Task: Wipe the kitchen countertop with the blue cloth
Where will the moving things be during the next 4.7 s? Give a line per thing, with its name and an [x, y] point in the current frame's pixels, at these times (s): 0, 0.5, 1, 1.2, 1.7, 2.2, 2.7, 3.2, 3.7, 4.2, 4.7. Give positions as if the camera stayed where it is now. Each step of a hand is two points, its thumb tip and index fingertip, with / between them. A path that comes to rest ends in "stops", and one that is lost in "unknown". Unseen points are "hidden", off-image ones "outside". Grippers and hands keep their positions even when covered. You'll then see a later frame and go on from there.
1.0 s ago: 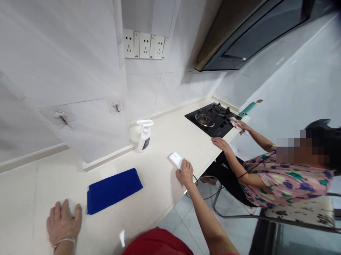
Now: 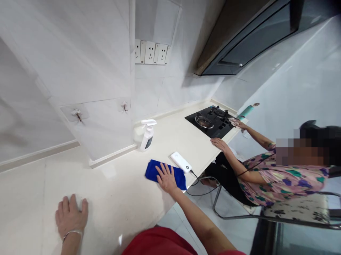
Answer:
blue cloth: [166, 175] [129, 204] [149, 171] [164, 180] [126, 237] [141, 212] [149, 169] [112, 180] [80, 188] [106, 212] [83, 179]
left hand: [84, 200]/[73, 196] [87, 199]/[75, 194] [88, 197]/[77, 192] [87, 199]/[76, 195] [86, 202]/[75, 197] [76, 211]/[72, 202] [66, 225]/[50, 225] [66, 227]/[49, 226] [65, 229]/[49, 227] [59, 236]/[48, 229] [57, 238]/[49, 229]
right hand: [156, 176]/[155, 166] [120, 218]/[114, 203] [141, 176]/[139, 166] [156, 184]/[155, 173] outside/[105, 249] [134, 230]/[125, 218] [137, 169]/[140, 159] [95, 186]/[98, 173] [65, 203]/[61, 192] [103, 226]/[85, 229] [67, 183]/[68, 170]

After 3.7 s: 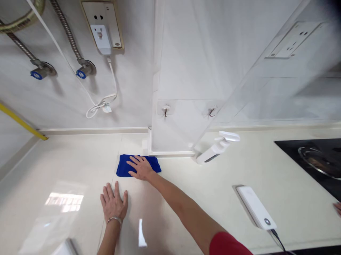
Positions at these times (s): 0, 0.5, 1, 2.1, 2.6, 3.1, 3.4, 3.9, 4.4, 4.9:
blue cloth: [138, 166] [151, 201] [139, 159] [149, 178] [191, 176] [174, 171] [151, 177] [180, 174] [189, 159] [162, 162]
right hand: [129, 173]/[127, 163] [150, 213]/[137, 205] [131, 157]/[134, 147] [141, 180]/[141, 166] [183, 171]/[186, 160] [169, 165]/[177, 158] [141, 175]/[146, 161] [187, 169]/[187, 163] [183, 154]/[182, 152] [155, 159]/[155, 155]

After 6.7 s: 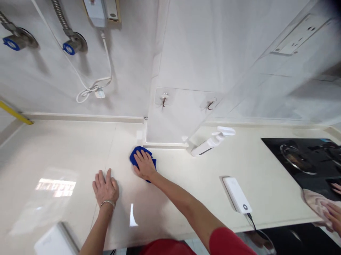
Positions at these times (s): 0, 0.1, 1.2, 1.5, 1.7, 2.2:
blue cloth: [142, 162] [135, 166] [200, 172] [164, 178] [164, 193] [165, 199]
right hand: [134, 168]/[134, 156] [126, 176]/[125, 162] [189, 168]/[197, 161] [156, 180]/[157, 168] [158, 196]/[155, 185] [161, 187]/[163, 182]

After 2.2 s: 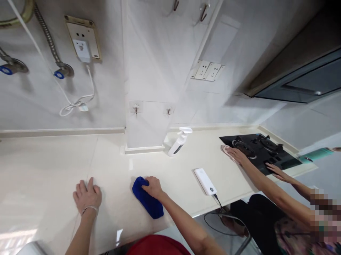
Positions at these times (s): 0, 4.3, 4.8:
blue cloth: [148, 197] [192, 192] [182, 194]
right hand: [144, 186]/[145, 182] [186, 193]/[193, 182] [173, 202]/[180, 188]

